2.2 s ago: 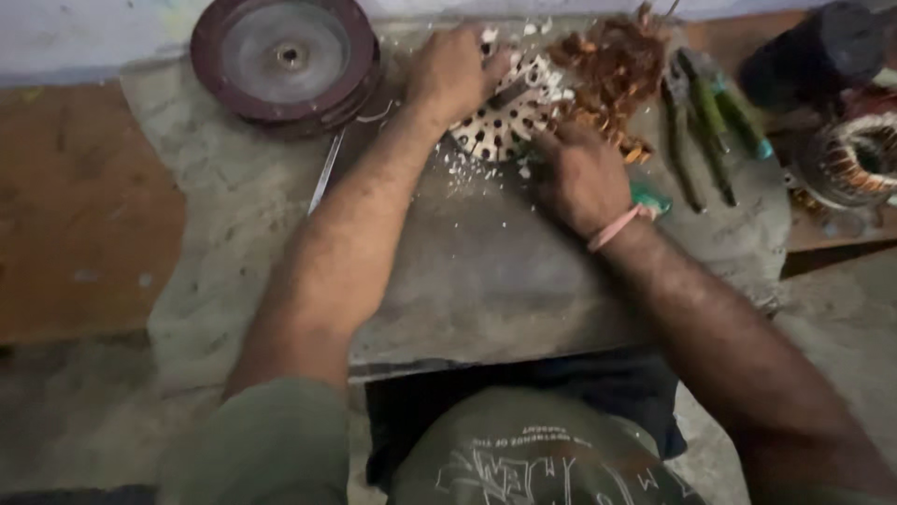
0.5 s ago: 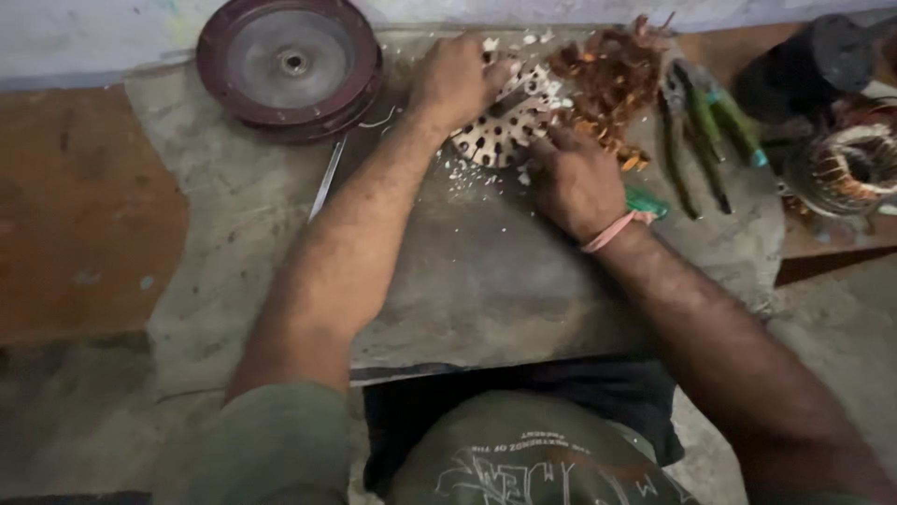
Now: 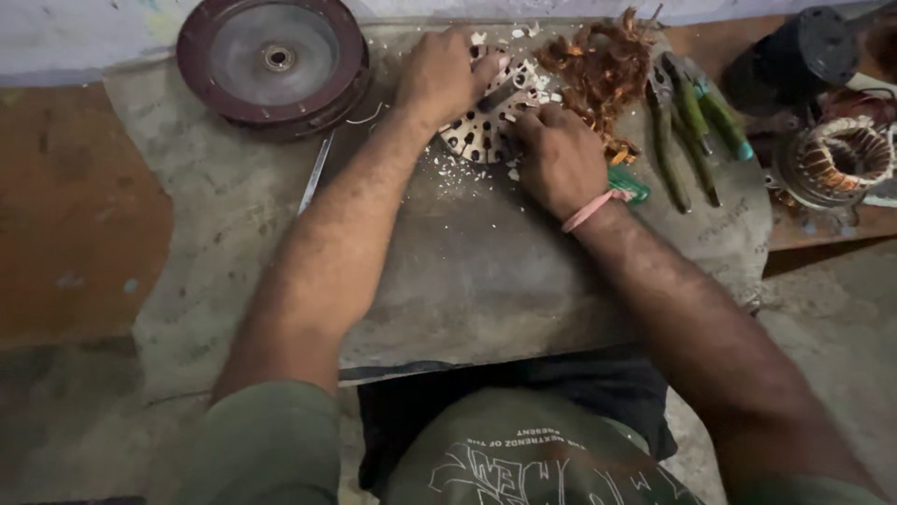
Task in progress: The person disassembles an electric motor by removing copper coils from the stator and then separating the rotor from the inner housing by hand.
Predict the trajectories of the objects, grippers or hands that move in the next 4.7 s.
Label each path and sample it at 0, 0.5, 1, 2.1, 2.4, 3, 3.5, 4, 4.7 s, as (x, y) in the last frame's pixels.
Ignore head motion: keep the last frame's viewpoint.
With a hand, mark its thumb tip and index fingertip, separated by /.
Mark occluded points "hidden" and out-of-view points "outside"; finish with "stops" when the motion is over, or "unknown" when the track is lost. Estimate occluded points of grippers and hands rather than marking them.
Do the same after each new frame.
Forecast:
slotted metal stator core with shaft: (489, 114) (495, 112) (491, 115) (496, 112) (496, 110) (495, 109) (495, 109) (495, 106) (504, 103)
green-handled screwdriver: (621, 182) (623, 199) (622, 177) (625, 198) (624, 190) (620, 178) (645, 175) (653, 172) (657, 191)
left hand: (503, 57)/(473, 46) (501, 56)/(470, 44) (503, 60)/(471, 43) (501, 54)/(469, 40) (503, 59)/(467, 44) (501, 58)/(467, 43) (501, 53)/(468, 36) (469, 69)/(441, 58) (503, 57)/(479, 33)
right hand: (532, 146)/(517, 127) (531, 159)/(525, 142) (533, 137)/(527, 127) (531, 147)/(523, 128) (514, 138)/(524, 120) (536, 132)/(524, 115) (570, 104)/(573, 99) (580, 92)/(584, 86) (572, 146)/(558, 133)

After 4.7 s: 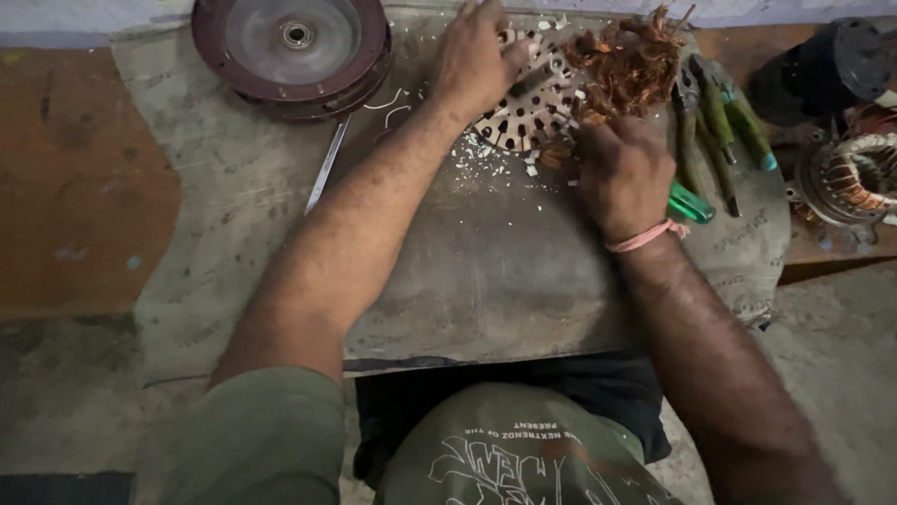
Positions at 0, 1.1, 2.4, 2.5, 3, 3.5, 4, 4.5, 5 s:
slotted metal stator core with shaft: (526, 95) (530, 96) (530, 93) (531, 94) (532, 88) (526, 94) (533, 89) (528, 91) (541, 66)
green-handled screwdriver: (680, 198) (656, 191) (666, 204) (667, 203) (662, 199) (651, 190) (659, 195) (674, 194) (686, 193)
left hand: (529, 46)/(506, 19) (539, 52)/(526, 19) (536, 41)/(508, 21) (536, 44)/(510, 24) (537, 46)/(511, 16) (532, 42)/(507, 13) (531, 44)/(506, 12) (533, 35)/(504, 19) (559, 32)/(546, 2)
right hand: (595, 145)/(583, 130) (545, 152)/(550, 134) (571, 154)/(559, 147) (566, 154)/(562, 151) (548, 153)/(552, 143) (539, 158)/(546, 145) (542, 157)/(554, 155) (573, 140)/(577, 119) (624, 108)/(624, 98)

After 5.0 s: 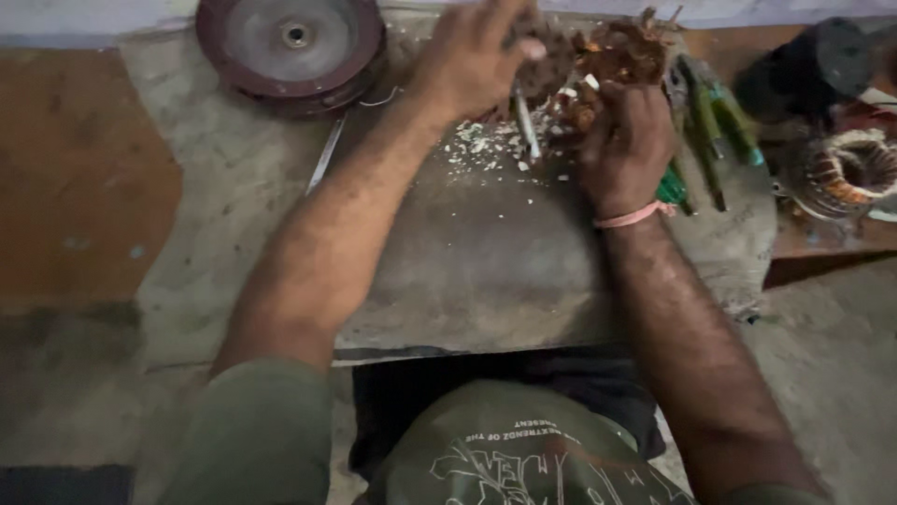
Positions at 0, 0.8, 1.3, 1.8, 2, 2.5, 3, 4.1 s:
slotted metal stator core with shaft: (527, 65) (497, 20) (531, 20) (433, 29) (442, 29) (431, 23) stops
green-handled screwdriver: (669, 182) (631, 157) (653, 155) (658, 168) (682, 187) (746, 149) hidden (695, 129)
bunch of copper coil scraps: (619, 60) (619, 60) (619, 60) (619, 60) (619, 60) (619, 60) (610, 81) (554, 66)
left hand: (543, 31)/(529, 3) outside outside outside outside (549, 124)/(548, 96) (539, 119)/(533, 110) (528, 16)/(561, 44)
right hand: (607, 102)/(606, 92) (530, 172)/(531, 158) (551, 135)/(557, 128) (562, 122)/(570, 117) (599, 116)/(599, 112) (684, 91)/(672, 71) (609, 116)/(642, 92) (547, 78)/(548, 45)

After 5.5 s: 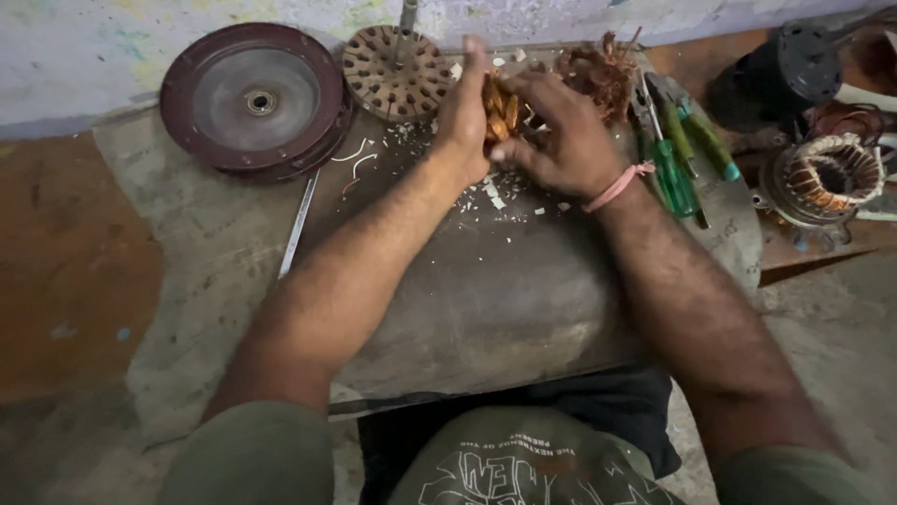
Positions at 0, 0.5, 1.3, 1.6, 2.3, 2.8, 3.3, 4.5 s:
bunch of copper coil scraps: (505, 109) (494, 98) (502, 103) (502, 102) (481, 126) (466, 116) stops
left hand: (464, 47)/(505, 75) (487, 62)/(514, 77) (506, 64)/(510, 86) (501, 64)/(519, 86) (502, 77)/(504, 85) (485, 49)/(496, 83) (486, 54)/(490, 78) (509, 80)/(500, 48)
right hand: (495, 156)/(507, 80) (520, 123)/(502, 85) (493, 137)/(502, 115) (482, 141)/(507, 115) (594, 65)/(633, 28) (521, 98)/(554, 31) (541, 92)/(542, 74) (491, 142)/(506, 51)

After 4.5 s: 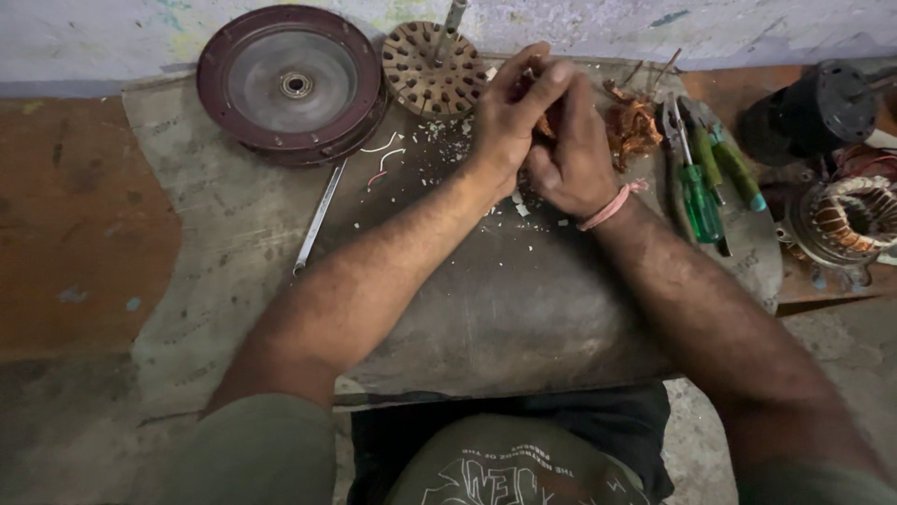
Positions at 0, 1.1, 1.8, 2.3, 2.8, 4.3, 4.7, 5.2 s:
bunch of copper coil scraps: (545, 112) (532, 110) (535, 123) (524, 100) (546, 103) (546, 139) (545, 131) (543, 122)
left hand: (556, 85)/(543, 53) (502, 56)/(548, 100) (550, 86)/(564, 71) (541, 66)/(531, 71) (532, 72)/(552, 61) (559, 131)/(561, 58) (557, 105)/(565, 50) (559, 75)/(566, 95)
right hand: (532, 145)/(557, 56) (527, 107)/(540, 93) (520, 134)/(539, 37) (606, 112)/(654, 85) (548, 135)/(579, 85) (550, 186)/(561, 89) (552, 147)/(575, 110) (564, 133)/(568, 102)

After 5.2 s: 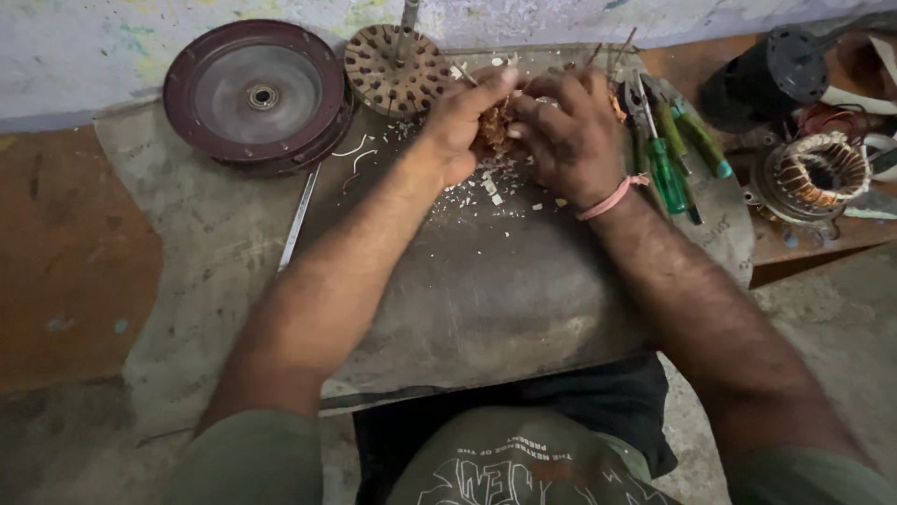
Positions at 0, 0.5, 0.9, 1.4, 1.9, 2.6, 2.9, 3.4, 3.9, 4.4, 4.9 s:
bunch of copper coil scraps: (499, 119) (462, 87) (476, 99) (473, 98) (493, 106) (490, 89) (475, 78) (498, 142) (500, 130) (501, 105) (511, 118)
left hand: (508, 73)/(519, 92) (466, 47)/(454, 68) (479, 61)/(476, 72) (490, 69)/(477, 86) (498, 65)/(495, 79) (506, 77)/(498, 65) (493, 77)/(488, 69) (508, 101)/(517, 102) (499, 85)/(521, 76) (529, 98)/(516, 74) (533, 103)/(527, 79)
right hand: (520, 128)/(519, 97) (634, 64)/(676, 13) (573, 146)/(564, 86) (581, 107)/(577, 89) (495, 137)/(494, 79) (476, 142)/(535, 50) (505, 149)/(572, 35) (475, 191)/(507, 61) (502, 148)/(525, 63) (492, 150)/(529, 62) (499, 148)/(521, 69)

